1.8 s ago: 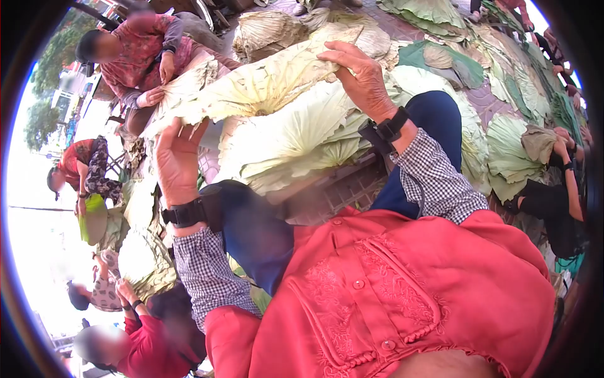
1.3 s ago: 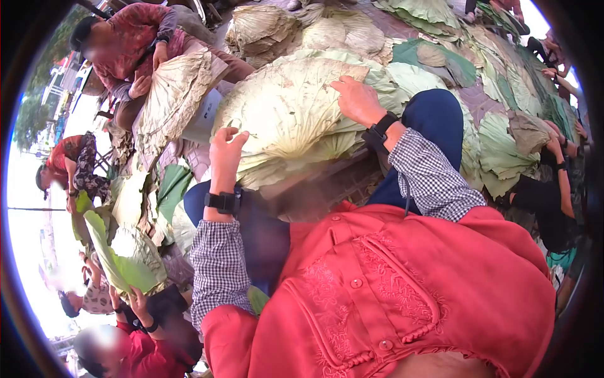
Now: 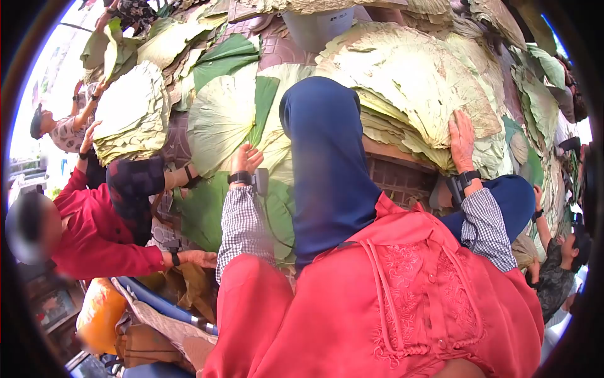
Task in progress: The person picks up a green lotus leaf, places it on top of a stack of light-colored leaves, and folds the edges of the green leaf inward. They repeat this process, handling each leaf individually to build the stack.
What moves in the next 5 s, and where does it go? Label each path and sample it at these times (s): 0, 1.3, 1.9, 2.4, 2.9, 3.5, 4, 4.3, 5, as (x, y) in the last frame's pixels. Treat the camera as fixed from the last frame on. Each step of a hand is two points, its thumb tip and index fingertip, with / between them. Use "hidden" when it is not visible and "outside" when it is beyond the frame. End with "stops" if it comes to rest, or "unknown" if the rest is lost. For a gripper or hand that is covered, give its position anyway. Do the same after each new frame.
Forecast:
pale green lotus leaf: (225, 118) (239, 77) (434, 17) (426, 81) (424, 83) (424, 89) (412, 84) stops
two-tone green lotus leaf: (265, 102) (265, 102) (265, 102) (265, 102) (265, 102) (265, 102) (265, 102) (265, 102) (238, 117)
left hand: (245, 141)/(249, 143) (210, 92)/(216, 86) (426, 41)/(438, 37) (444, 117)/(440, 119) (438, 109)/(436, 118) (431, 124)/(421, 106) (422, 67)/(417, 61) (222, 117)/(232, 115) (234, 149)/(243, 157)
right hand: (451, 123)/(456, 111) (451, 125)/(455, 111) (484, 119)/(472, 101) (475, 120)/(476, 117) (474, 126)/(475, 125) (445, 127)/(452, 110) (456, 121)/(463, 107) (450, 120)/(457, 109) (454, 122)/(456, 110)

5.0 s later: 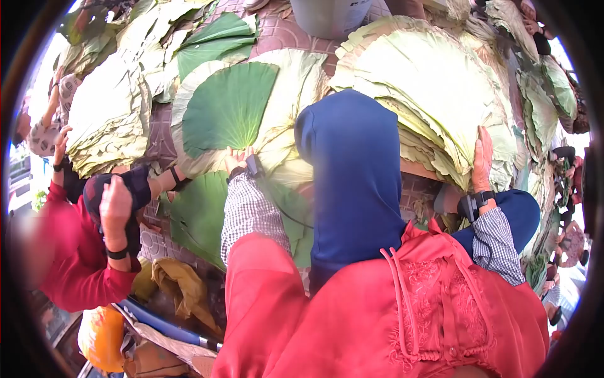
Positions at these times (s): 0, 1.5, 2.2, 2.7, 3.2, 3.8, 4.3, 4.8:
two-tone green lotus leaf: (229, 109) (464, 86) (442, 83) (441, 86) (433, 82) stops
pinkish pale lotus leaf: (187, 90) (187, 90) (187, 90) (187, 90) (187, 90) (187, 90) (187, 90) (193, 120)
left hand: (227, 147)/(236, 154) (475, 155)/(477, 124) (450, 124)/(434, 93) (457, 131)/(436, 93) (483, 131)/(462, 93) (231, 137)/(238, 139) (220, 150)/(228, 148) (212, 146)/(218, 145)
right hand: (479, 142)/(480, 127) (491, 154)/(500, 139) (507, 150)/(501, 148) (493, 149)/(508, 133) (471, 147)/(478, 129) (477, 147)/(480, 130) stops

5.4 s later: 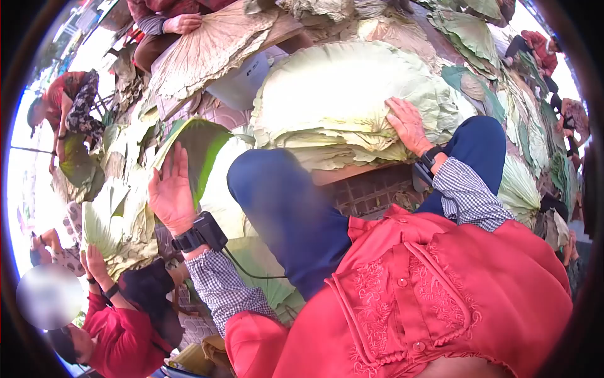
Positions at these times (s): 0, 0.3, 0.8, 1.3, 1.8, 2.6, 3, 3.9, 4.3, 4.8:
pinkish pale lotus leaf: (193, 151) (271, 17) (365, 69) (369, 84) (364, 87) (360, 83) stops
pale green lotus leaf: (222, 189) (222, 189) (222, 189) (222, 189) (222, 189) (222, 189) (222, 189) (224, 175) (228, 151) (242, 6)
left hand: (153, 172)/(160, 150) (194, 45)/(224, 1) (322, 103)/(322, 102) (327, 112)/(326, 116) (339, 113)/(320, 106) (184, 179)/(197, 169) (240, 216)/(248, 214) (240, 195)/(245, 192) (203, 179)/(206, 173) (159, 107)/(171, 76)
right hand: (389, 118)/(388, 102) (389, 118)/(392, 102) (403, 115)/(405, 112) (392, 115)/(393, 95) (388, 120)/(391, 100) (386, 120)/(388, 101) (390, 118)/(387, 101) (389, 118)/(387, 101) (388, 121)/(387, 102) (390, 119)/(394, 105)

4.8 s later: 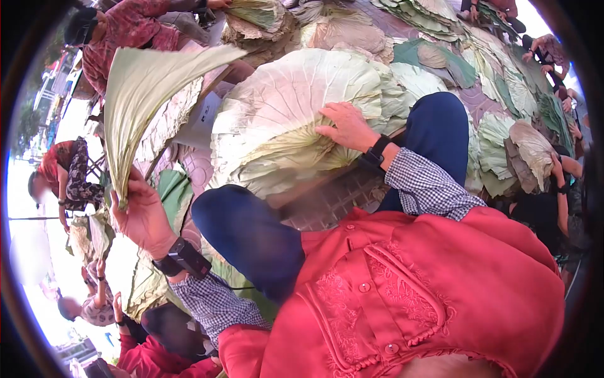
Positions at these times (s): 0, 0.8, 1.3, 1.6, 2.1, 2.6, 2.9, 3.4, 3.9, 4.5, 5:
pale green lotus leaf: (146, 94) (291, 96) (295, 99) (294, 96) (297, 101) (297, 101) (297, 101) (297, 101) (297, 101) hidden hidden
pale lotus leaf with brown edge: hidden hidden hidden hidden hidden (214, 228) (220, 225) (210, 205) (161, 88) (292, 98) (294, 95)
left hand: (115, 198)/(116, 174) (275, 138)/(283, 146) (289, 148)/(277, 134) (293, 155)/(282, 140) (163, 207)/(170, 196) (235, 247)/(243, 245) (242, 229)/(250, 227) (194, 231)/(196, 226) (145, 185)/(150, 162) (271, 139)/(277, 140) (281, 143)/(290, 150)
right hand: (320, 130)/(324, 113) (314, 125)/(312, 101) (310, 139)/(305, 118) (311, 139)/(308, 118) (314, 130)/(313, 108) (314, 128)/(308, 114) (314, 127)/(308, 115) (314, 128)/(309, 114) (314, 129)/(314, 111) (317, 138)/(328, 134) (314, 113)/(315, 106)

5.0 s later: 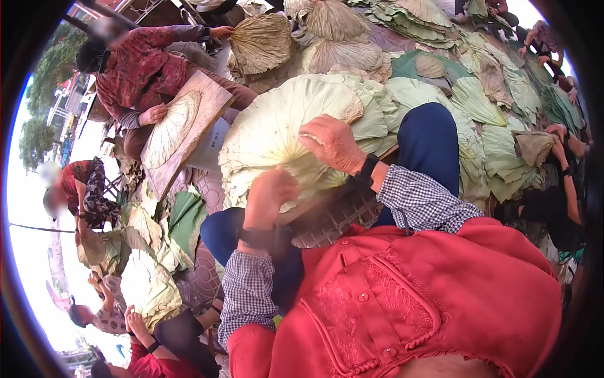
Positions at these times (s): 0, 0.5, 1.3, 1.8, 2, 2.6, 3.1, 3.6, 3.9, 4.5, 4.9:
pale green lotus leaf: hidden hidden (220, 253) (236, 243) (235, 244) (237, 240) (189, 222) (215, 86) (266, 131) (288, 127) (292, 118)
left hand: (278, 169)/(287, 174) (292, 169)/(284, 163) (224, 261)/(231, 257) (252, 257)/(266, 254) (250, 261)/(260, 257) (243, 254)/(248, 249) (169, 244)/(170, 236) (183, 159)/(187, 147) (258, 160)/(261, 157) (252, 164)/(254, 166) (229, 161)/(232, 164)
right hand: (304, 140)/(305, 133) (306, 156)/(307, 137) (312, 150)/(306, 137) (312, 149)/(306, 137) unknown

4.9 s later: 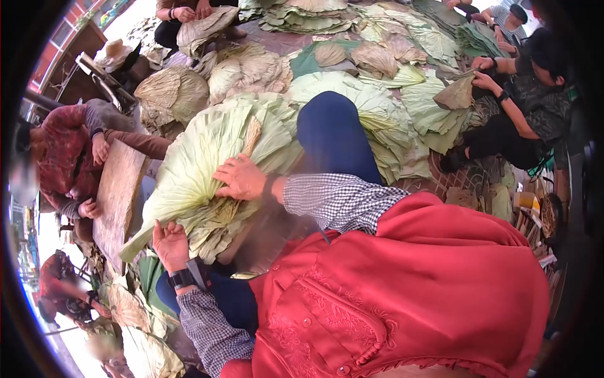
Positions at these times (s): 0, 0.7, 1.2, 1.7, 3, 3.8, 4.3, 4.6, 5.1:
pale green lotus leaf: hidden (193, 308) (205, 297) (197, 303) (186, 173) (181, 183) (183, 175) (182, 168) (180, 177)
left hand: (155, 222)/(159, 224) (171, 316)/(174, 314) (232, 302)/(242, 299) (216, 317)/(218, 315) (185, 208)/(188, 208) (186, 206)/(190, 203) (176, 207)/(179, 203) (180, 207)/(183, 202) (187, 207)/(191, 203)
right hand: (219, 196)/(217, 175) (218, 195)/(207, 180) (216, 194)/(208, 182) (215, 195)/(208, 182) (208, 194)/(213, 187) (223, 142)/(213, 138) (209, 152)/(214, 165) (218, 133)/(212, 137) (215, 137)/(214, 130)

